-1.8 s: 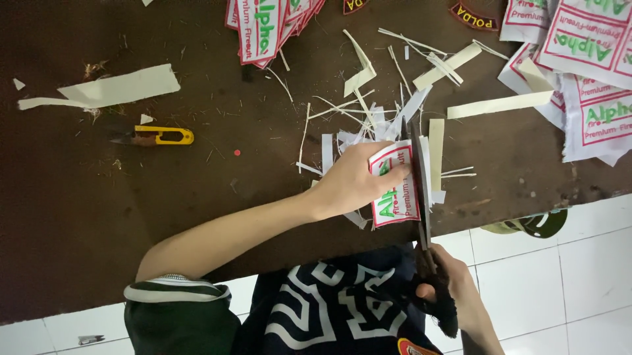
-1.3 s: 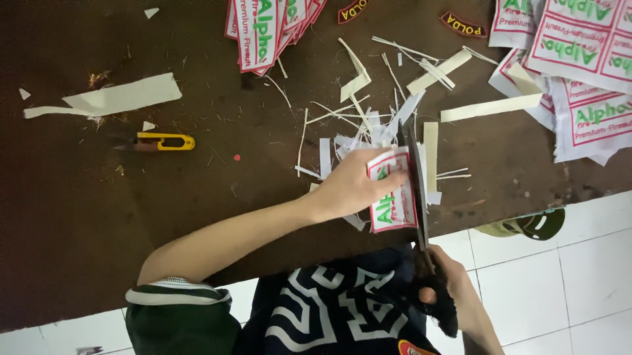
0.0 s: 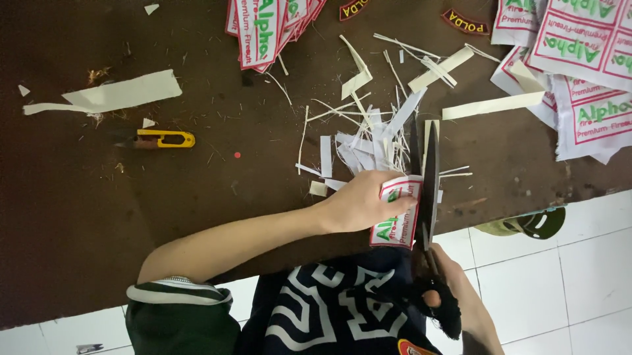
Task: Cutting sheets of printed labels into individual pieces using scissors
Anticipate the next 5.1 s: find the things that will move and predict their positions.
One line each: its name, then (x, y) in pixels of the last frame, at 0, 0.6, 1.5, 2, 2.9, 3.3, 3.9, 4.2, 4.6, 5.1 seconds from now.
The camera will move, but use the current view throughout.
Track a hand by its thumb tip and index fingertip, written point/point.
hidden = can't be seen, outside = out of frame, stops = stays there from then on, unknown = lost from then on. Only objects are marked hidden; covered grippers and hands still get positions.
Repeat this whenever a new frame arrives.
single red-bordered Alpha label: (397, 212) (395, 208) (370, 156) (354, 162) (355, 182) (354, 181) (358, 182) (363, 192) (365, 190) (367, 198)
left hand: (416, 200)/(417, 201) (413, 197)/(403, 203) (390, 138)/(371, 159) (379, 161)/(374, 160) (388, 189)/(377, 186) (388, 176)/(366, 184) (391, 164)/(373, 185) (390, 176)/(358, 186) (395, 176)/(368, 191) (398, 178)/(364, 190)
right hand: (432, 293)/(403, 242) (421, 285)/(399, 249) (443, 293)/(404, 244) (433, 293)/(409, 251) (423, 289)/(413, 249) (425, 287)/(409, 254) (426, 287)/(413, 259) (430, 291)/(411, 253) (428, 288)/(413, 262) (421, 284)/(414, 262)

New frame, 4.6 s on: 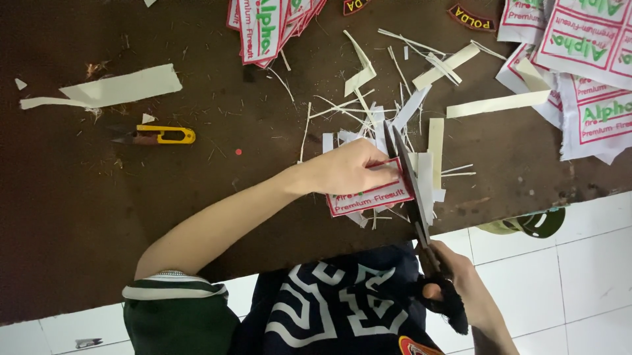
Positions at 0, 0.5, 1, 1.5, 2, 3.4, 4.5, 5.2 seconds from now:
single red-bordered Alpha label: (368, 188) (370, 197) (373, 200) (385, 123) (388, 136) (377, 180) (375, 168) (374, 170)
left hand: (399, 175)/(372, 189) (402, 177)/(368, 189) (406, 184)/(373, 200) (370, 106)/(376, 103) (382, 138)/(375, 126) (384, 175)/(371, 175) (389, 158)/(397, 167) (389, 159)/(387, 169)

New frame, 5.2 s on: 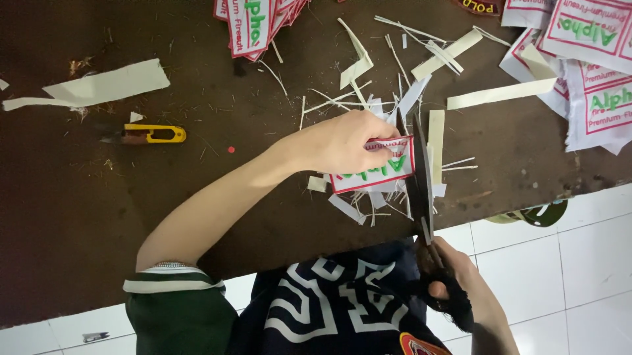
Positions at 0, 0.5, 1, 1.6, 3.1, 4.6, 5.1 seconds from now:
single red-bordered Alpha label: (371, 166) (370, 165) (373, 177) (373, 174) (375, 173) (346, 70) outside
left hand: (387, 155)/(385, 165) (401, 146)/(374, 162) (402, 158)/(369, 167) (404, 157)/(390, 174) (406, 156)/(378, 168) (358, 34)/(352, 44) unknown
right hand: (438, 284)/(412, 253) (432, 284)/(418, 263) (439, 288)/(413, 258) (431, 284)/(411, 252) (441, 291)/(407, 250) (419, 280)/(413, 250) (422, 277)/(417, 249)

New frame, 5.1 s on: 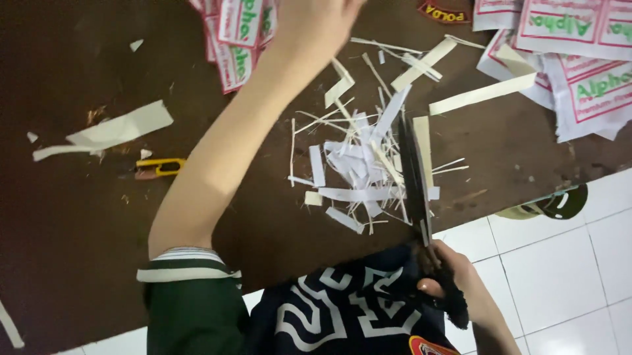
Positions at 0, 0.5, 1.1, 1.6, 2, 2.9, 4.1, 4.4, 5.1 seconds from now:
large black-handled scissors: (423, 227) (423, 235) (420, 238) (421, 240) (426, 238) (429, 235) (415, 234) (415, 235) (415, 240)
long sheet of Alpha labels: (576, 23) (576, 23) (625, 37) (454, 38) (439, 40) (423, 35) (430, 78) (429, 81) (425, 87)
right hand: (419, 281)/(415, 255) (420, 285)/(409, 257) (418, 283)/(406, 254) (412, 282)/(406, 254) (413, 281)/(407, 249) (449, 301)/(404, 252) (442, 295)/(402, 253) (446, 296)/(404, 261) (446, 305)/(401, 262)

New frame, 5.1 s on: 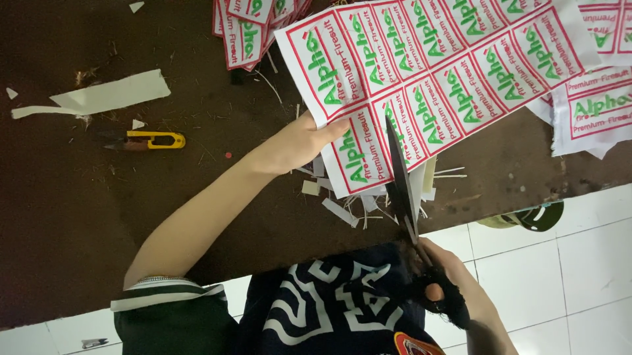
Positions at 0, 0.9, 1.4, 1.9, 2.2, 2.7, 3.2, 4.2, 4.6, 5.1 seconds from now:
large black-handled scissors: (410, 225) (408, 224) (405, 206) (403, 204) (403, 202) (405, 199) (403, 197) (405, 189) stops
left hand: (349, 120)/(361, 101) (359, 123)/(360, 106) (361, 127)/(365, 105) (361, 128)/(366, 107) (360, 117)/(364, 103) (362, 127)/(365, 106) (361, 127)/(364, 108) (357, 121)/(356, 103) (355, 120)/(354, 106) (351, 114)/(351, 100)
right hand: (436, 288)/(393, 246) (413, 281)/(397, 255) (430, 271)/(388, 231) (420, 260)/(386, 234) (418, 261)/(390, 236) (433, 262)/(389, 228) (422, 257)/(384, 228) (430, 254)/(389, 222) (419, 249)/(390, 230) (434, 252)/(396, 223)

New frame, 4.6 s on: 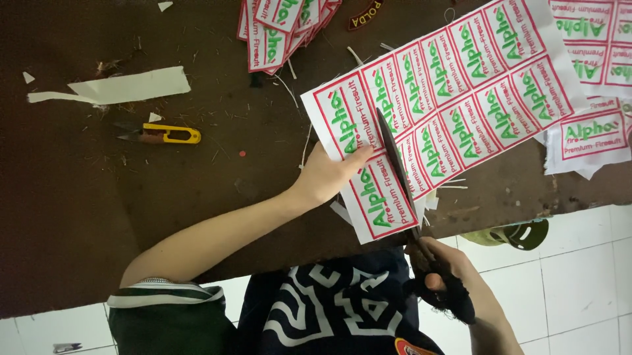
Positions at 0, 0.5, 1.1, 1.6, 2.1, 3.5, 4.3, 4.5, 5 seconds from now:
large black-handled scissors: (413, 217) (415, 214) (413, 209) (412, 209) (409, 202) (407, 195) (403, 190) stops
left hand: (369, 149)/(366, 134) (366, 143)/(364, 129) (366, 145)/(367, 132) (360, 122)/(361, 126) (359, 127)/(360, 126) (357, 114)/(332, 139) (359, 122)/(356, 137) stops
right hand: (430, 277)/(397, 254) (445, 281)/(402, 247) (431, 272)/(396, 235) (438, 275)/(400, 242) (430, 270)/(391, 228) (430, 262)/(393, 224) (427, 254)/(387, 213) (422, 253)/(391, 212) (416, 249)/(392, 214)

